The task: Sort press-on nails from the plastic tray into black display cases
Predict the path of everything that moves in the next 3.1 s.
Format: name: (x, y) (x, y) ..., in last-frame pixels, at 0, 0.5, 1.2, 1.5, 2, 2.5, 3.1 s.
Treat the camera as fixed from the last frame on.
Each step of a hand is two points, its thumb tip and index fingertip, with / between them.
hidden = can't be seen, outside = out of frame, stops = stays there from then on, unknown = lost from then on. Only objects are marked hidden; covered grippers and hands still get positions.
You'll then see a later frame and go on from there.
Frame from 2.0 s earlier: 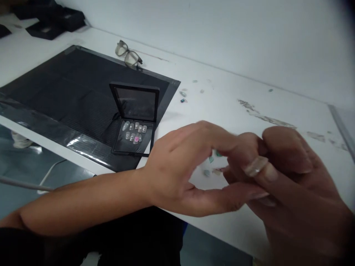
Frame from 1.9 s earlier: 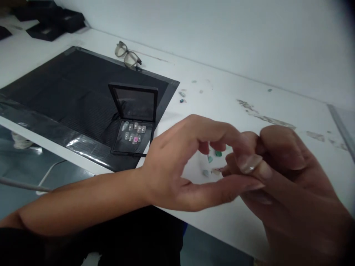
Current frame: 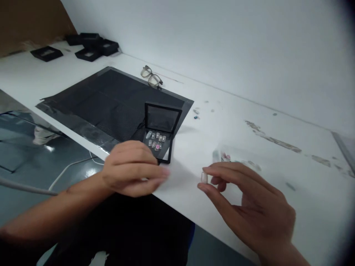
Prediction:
black display case filled with nails: (160, 132) (160, 132) (158, 135) (155, 136) (153, 149) (164, 151) (156, 150)
pale translucent press-on nail: (204, 177) (166, 148) (168, 150) (165, 151) hidden hidden hidden
left hand: (166, 175)/(170, 173) (137, 101)/(143, 95) (148, 118)/(148, 110) (147, 121)/(144, 112) (146, 138)/(154, 137) (151, 176)/(160, 157) (154, 166)/(162, 145)
right hand: (202, 181)/(205, 172) (165, 149)/(166, 146) (166, 154)/(168, 148) (165, 153)/(166, 149) (173, 156)/(177, 163) (164, 162)/(164, 165) (154, 163)/(158, 159)

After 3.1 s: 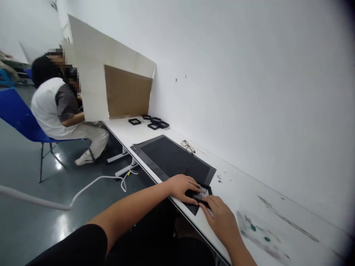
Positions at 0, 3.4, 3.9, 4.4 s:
black display case filled with nails: (200, 194) (138, 119) (134, 119) (134, 119)
black hinged display case: (154, 126) (154, 126) (153, 127) (174, 138)
left hand: (197, 207)/(202, 193) (140, 122)/(138, 118) (156, 130)/(156, 128) (178, 140)/(176, 139)

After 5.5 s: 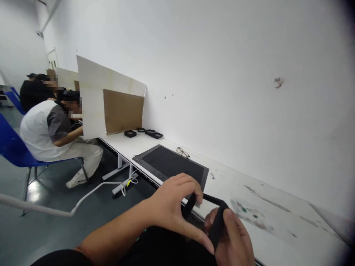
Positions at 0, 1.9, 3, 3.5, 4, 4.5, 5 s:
black hinged display case: (206, 218) (194, 189) (215, 234) (206, 230) (195, 209) (211, 223) (211, 244)
left hand: outside/(205, 205) (217, 250)/(209, 179) outside/(228, 195) (209, 258)/(219, 203) (202, 192)/(209, 190) outside/(225, 193) outside/(233, 211)
right hand: (222, 207)/(211, 222) (205, 225)/(205, 262) (236, 221)/(224, 246) (217, 224)/(211, 236) (192, 237)/(198, 226) (224, 224)/(214, 228) (233, 239)/(225, 248)

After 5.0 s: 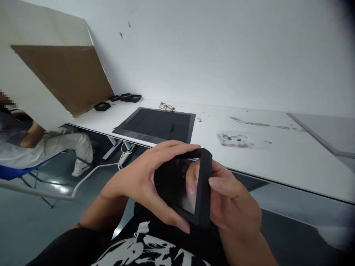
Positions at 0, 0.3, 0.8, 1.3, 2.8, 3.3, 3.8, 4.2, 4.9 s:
black hinged display case: (186, 186) (184, 192) (190, 185) (170, 152) hidden (172, 123) stops
green press-on nail: hidden hidden hidden hidden hidden (235, 121) (223, 112) (199, 118) (183, 134)
left hand: (178, 241)/(205, 147) (177, 240)/(204, 152) (175, 223)/(193, 144) (156, 146)/(161, 114) unknown
right hand: (205, 176)/(199, 186) (200, 184)/(197, 193) (210, 182)/(206, 193) (188, 175)/(185, 176) (234, 136)/(232, 137) (236, 122)/(236, 119) (222, 114)/(223, 109) (198, 121)/(198, 114) (183, 132)/(181, 131)

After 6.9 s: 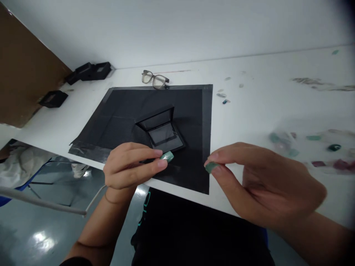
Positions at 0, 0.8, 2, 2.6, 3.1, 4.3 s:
green press-on nail: hidden (168, 141) hidden (158, 130) (158, 131) (155, 130)
green press-on nail: (211, 167) (225, 152) (219, 153) (225, 148) (220, 155) (209, 167)
right hand: (212, 160)/(212, 165) (223, 154)/(229, 151) (217, 155)/(222, 157) (223, 147)/(230, 149) (224, 152)/(223, 157) (220, 156)/(214, 161)

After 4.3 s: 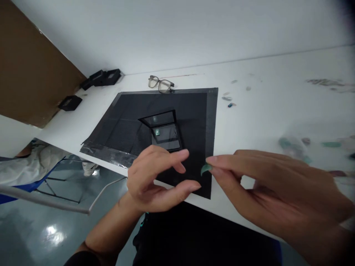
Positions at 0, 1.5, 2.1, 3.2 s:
black hinged display case: (163, 132) (164, 130) (174, 146) (191, 155)
green press-on nail: (206, 169) (217, 189) (200, 152) hidden
left hand: (194, 179)/(187, 150) (162, 155)/(164, 145) (184, 182)/(180, 163) (188, 175)/(188, 155)
right hand: (218, 159)/(211, 163) (214, 192)/(207, 173) (201, 157)/(200, 149) (192, 154)/(203, 158)

